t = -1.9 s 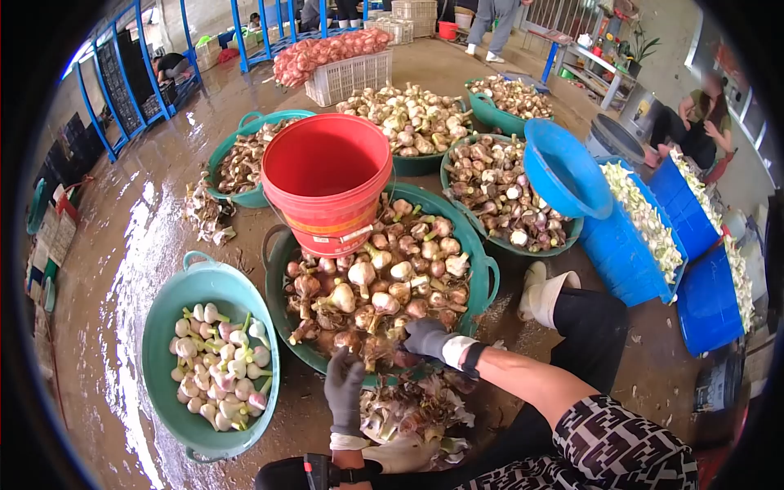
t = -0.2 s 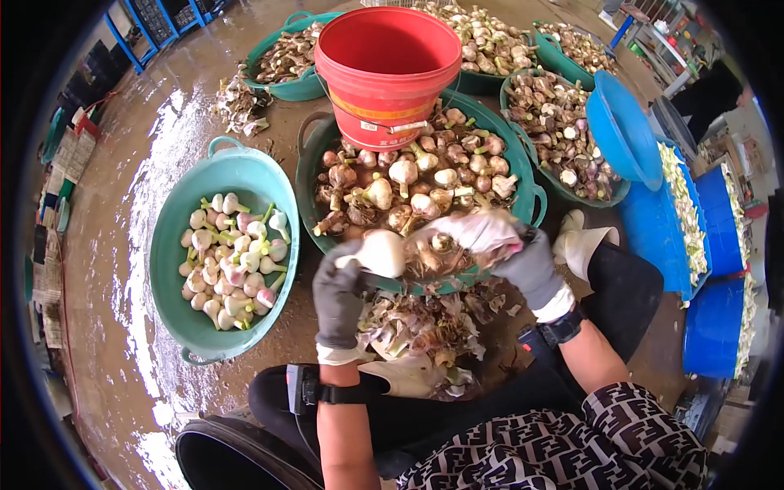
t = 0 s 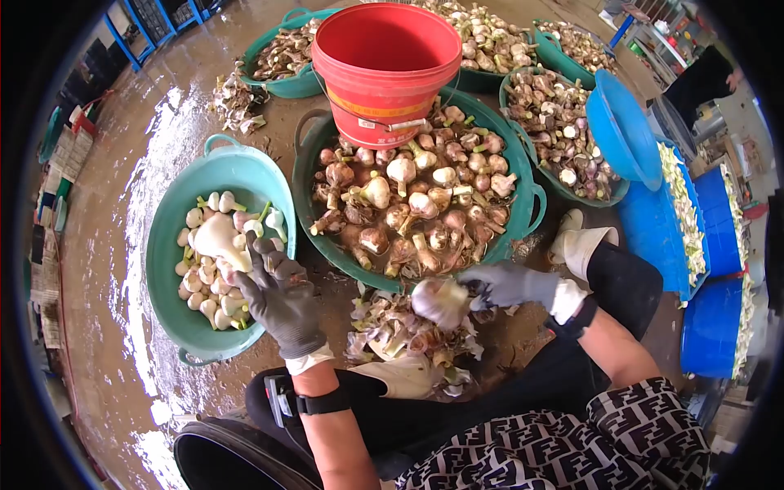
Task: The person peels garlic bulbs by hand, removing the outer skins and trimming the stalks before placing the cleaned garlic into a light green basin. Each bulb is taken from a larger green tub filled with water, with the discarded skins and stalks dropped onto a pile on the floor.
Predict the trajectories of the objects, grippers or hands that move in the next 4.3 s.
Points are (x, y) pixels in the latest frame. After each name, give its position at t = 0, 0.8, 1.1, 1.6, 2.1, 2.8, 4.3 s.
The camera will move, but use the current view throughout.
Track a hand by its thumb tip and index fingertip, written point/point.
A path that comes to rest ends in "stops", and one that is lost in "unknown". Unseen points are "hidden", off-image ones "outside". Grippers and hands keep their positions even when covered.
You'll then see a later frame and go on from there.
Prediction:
garlic bulb: (401, 251) (412, 268) (400, 267) (399, 266) (326, 250) hidden hidden
garlic bulb: hidden hidden hidden hidden hidden (416, 255) (387, 268)
left hand: (242, 275)/(258, 237) (430, 284)/(399, 250) (379, 264)/(401, 258) (372, 258)/(368, 253) (296, 271)/(308, 245) (411, 280)/(383, 245) (361, 258)/(366, 262)
right hand: (472, 299)/(462, 284) (416, 255)/(422, 260) (420, 260)/(418, 254) (428, 263)/(422, 256) (475, 253)/(464, 247) (439, 245)/(434, 238) (453, 260)/(451, 250)

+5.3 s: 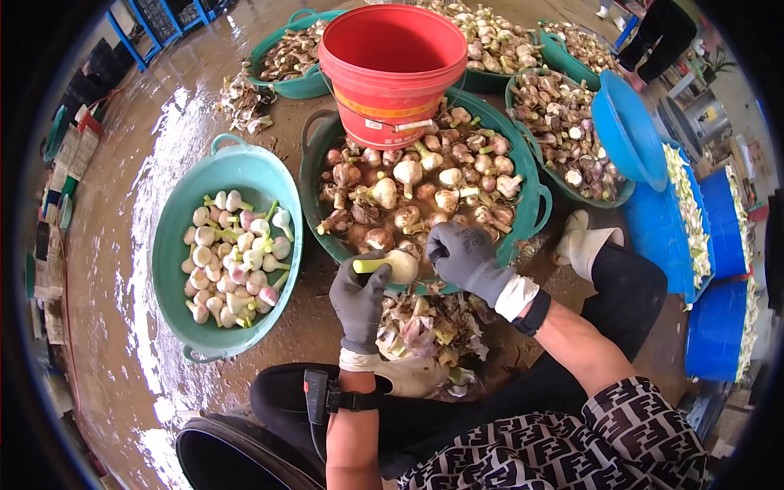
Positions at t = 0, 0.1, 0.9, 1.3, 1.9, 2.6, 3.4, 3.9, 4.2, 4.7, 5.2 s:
garlic bulb: hidden hidden hidden (421, 271) (402, 274) (405, 266) (369, 264) hidden hidden hidden hidden
garlic bulb: hidden hidden hidden hidden hidden hidden hidden hidden (423, 258) (412, 272) (362, 259)
small paring knife: hidden (418, 266) (427, 262) (431, 261) (431, 270) (436, 269) hidden hidden (448, 254) (436, 264) (433, 266)
left hand: (388, 268)/(379, 257) (390, 268)/(381, 257) (226, 329)/(247, 262) (437, 287)/(402, 247) (421, 285)/(397, 253) (394, 269)/(413, 266) (341, 264)/(354, 257) (265, 289)/(310, 248) (425, 285)/(394, 240) (430, 286)/(405, 255) (352, 268)/(363, 247)
right hand: (430, 250)/(433, 245) (423, 261)/(427, 253) (454, 257)/(447, 250) (422, 253)/(433, 254) (418, 264)/(426, 264) (429, 261)/(430, 251) (479, 246)/(462, 245) (443, 259)/(424, 253) (440, 257)/(441, 251) (425, 259)/(428, 259) (437, 315)/(438, 308)

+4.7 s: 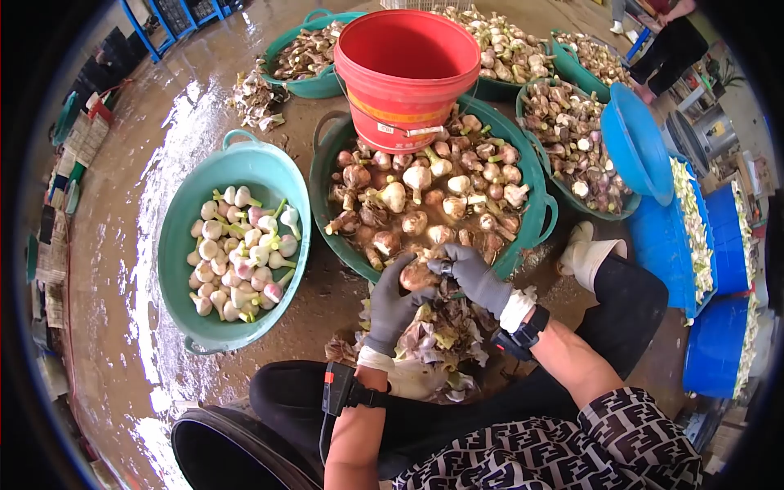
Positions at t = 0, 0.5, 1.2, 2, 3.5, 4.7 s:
garlic bulb: (418, 276) (369, 260) (408, 273) (407, 275) (396, 264) (231, 252)
left hand: (434, 289)/(411, 258) (359, 268)/(370, 248) (415, 284)/(403, 255) (391, 266)/(415, 271) (378, 270)/(376, 263) (280, 259)/(302, 231)
right hand: (431, 263)/(434, 263) (440, 319)/(441, 312) (421, 264)/(421, 259) (424, 276)/(429, 266) (457, 273)/(444, 257) (438, 270)/(453, 259)

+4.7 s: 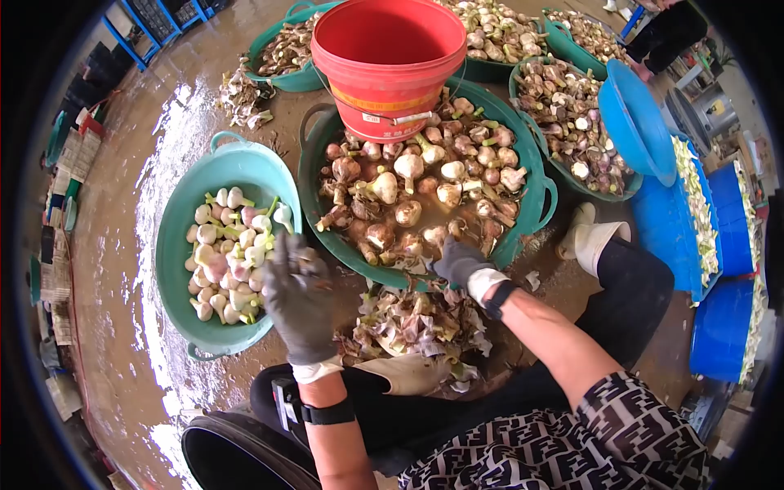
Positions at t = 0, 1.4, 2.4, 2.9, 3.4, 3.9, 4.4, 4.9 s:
garlic bulb: hidden (397, 277) (360, 259) (402, 277) (403, 281) (219, 219) hidden hidden
garlic bulb: hidden hidden hidden hidden hidden hidden (422, 261) (403, 267)
left hand: (264, 267)/(285, 235) (375, 260)/(394, 257) (347, 259)/(352, 256) (398, 281)/(392, 268) (399, 283)/(395, 270) (262, 264)/(279, 231) (400, 267)/(370, 239) (400, 272)/(388, 243)
right hand: (434, 262)/(450, 249) (427, 278)/(421, 271) (464, 238)/(451, 227) (414, 267)/(421, 262) (419, 272)/(425, 263) (432, 277)/(425, 271) (421, 247)/(433, 245) (420, 253)/(420, 255)

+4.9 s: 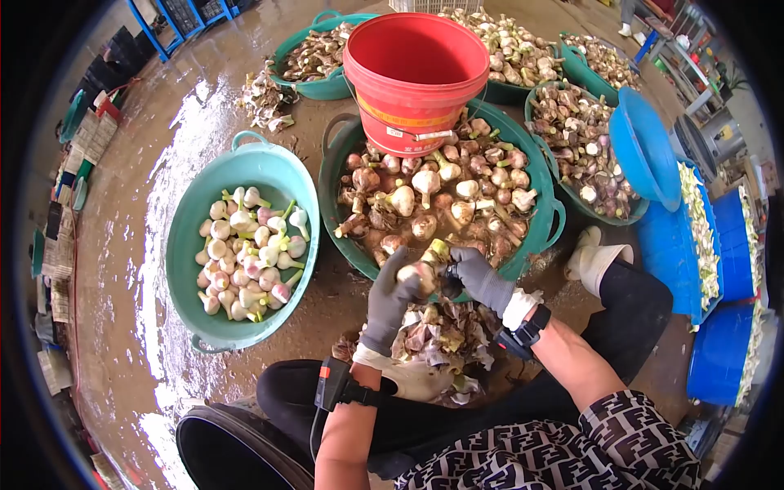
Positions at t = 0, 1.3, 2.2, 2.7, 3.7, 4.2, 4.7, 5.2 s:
garlic bulb: (418, 276) (404, 276) (417, 305) (416, 275) (369, 256) hidden hidden hidden
small paring knife: (446, 272) (447, 296) (428, 291) (447, 278) hidden hidden (456, 266) (456, 280)
left hand: (416, 280)/(405, 252) (388, 263)/(396, 254) (394, 267)/(416, 254) (389, 263)/(408, 257) (341, 264)/(359, 248) (372, 258)/(390, 247) (449, 295)/(426, 256) (413, 272)/(431, 266)
right hand: (434, 264)/(434, 265) (438, 292)/(437, 254) (412, 284)/(417, 282) (438, 272)/(438, 268) (508, 279)/(519, 264) (455, 263)/(463, 249) (444, 259)/(451, 267) (452, 276)/(455, 268)

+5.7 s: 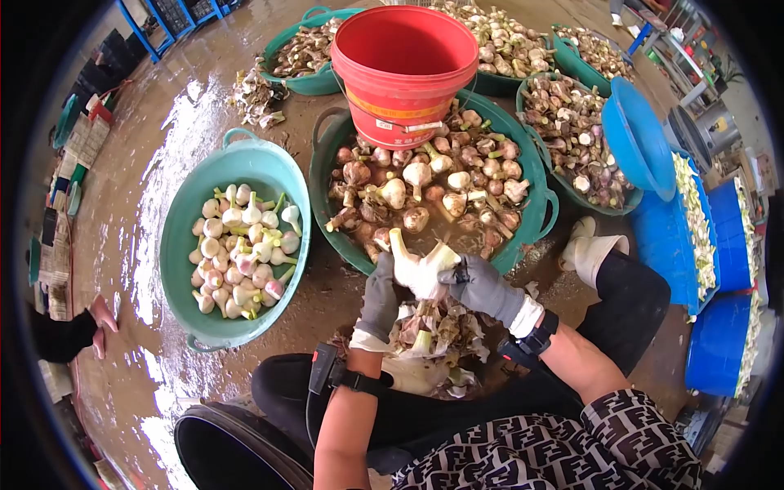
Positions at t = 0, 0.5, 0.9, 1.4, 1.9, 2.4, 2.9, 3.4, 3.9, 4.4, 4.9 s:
garlic bulb: hidden hidden hidden (451, 257) (421, 271) (412, 262) (393, 275) (220, 474) hidden hidden hidden
garlic bulb: hidden hidden hidden (385, 238) (385, 238) (385, 238) (385, 238) (385, 238) (423, 264) (413, 272) (408, 260)
small paring knife: (451, 277) (457, 264) (462, 255) (467, 246) (437, 264) (442, 270) hidden hidden hidden (433, 261) (442, 265)
left hand: (389, 258)/(408, 260) (380, 257)/(391, 249) (264, 246)/(300, 213) (427, 278)/(398, 237) (429, 288)/(409, 243) (389, 257)/(403, 251) (380, 260)/(396, 256) (183, 353)/(177, 349) (400, 268)/(406, 266) (433, 287)/(404, 249) (382, 254)/(409, 254)
right hand: (445, 272)/(439, 269) (488, 263)/(489, 250) (495, 267)/(479, 257) (460, 245)/(459, 242) (424, 256)/(433, 263) (431, 265)/(428, 254) (446, 271)/(441, 268) (398, 255)/(401, 225) (429, 272)/(422, 251) (420, 253)/(430, 262) (429, 264)/(431, 252)

